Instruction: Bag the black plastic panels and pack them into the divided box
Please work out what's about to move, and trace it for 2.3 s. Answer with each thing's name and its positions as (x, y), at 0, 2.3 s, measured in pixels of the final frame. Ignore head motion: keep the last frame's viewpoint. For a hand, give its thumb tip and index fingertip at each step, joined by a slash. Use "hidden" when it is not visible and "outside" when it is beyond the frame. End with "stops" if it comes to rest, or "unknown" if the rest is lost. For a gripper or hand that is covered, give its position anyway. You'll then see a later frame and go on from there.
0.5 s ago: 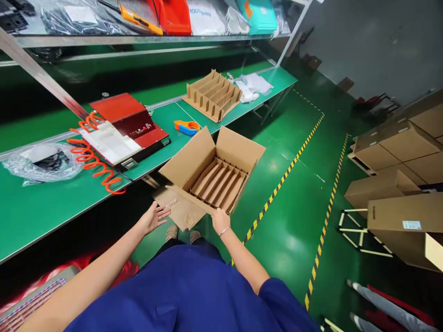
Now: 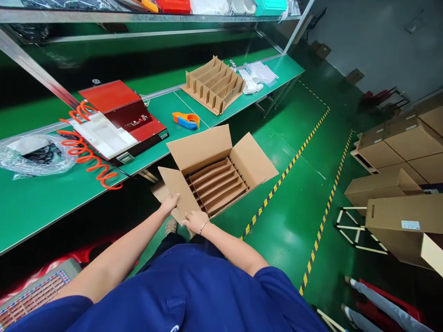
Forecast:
cardboard box with dividers: (215, 182) (199, 199)
left hand: (181, 194)/(183, 194) (169, 185)/(167, 173)
right hand: (184, 222)/(189, 218) (243, 229)/(242, 231)

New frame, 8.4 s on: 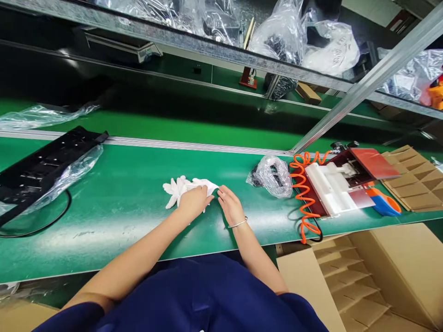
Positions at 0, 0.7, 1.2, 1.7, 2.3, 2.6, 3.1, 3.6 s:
white glove: (203, 188) (238, 190) (242, 194) (240, 197) hidden hidden hidden hidden
white glove: (177, 191) (177, 191) (177, 191) (177, 191) (211, 198) (220, 201) (208, 202) (207, 196)
left hand: (207, 195)/(204, 193) (229, 214)/(229, 220) (239, 221)/(237, 228) (242, 245)/(238, 253) (209, 211)/(210, 217) (210, 212)/(210, 212) (220, 199)/(221, 200) (224, 179)/(228, 194)
right hand: (222, 194)/(221, 188) (237, 188)/(234, 180) (234, 176)/(227, 186) (239, 180)/(241, 160) unknown

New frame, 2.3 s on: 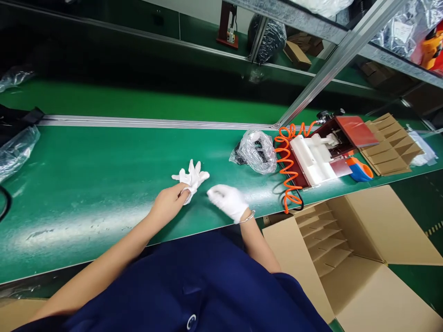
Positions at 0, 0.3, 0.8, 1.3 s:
white glove: (192, 179) (201, 181) (186, 184) (184, 178)
left hand: (189, 193)/(191, 198) (187, 193)/(189, 193) (194, 179)/(198, 180) (198, 157)/(206, 173)

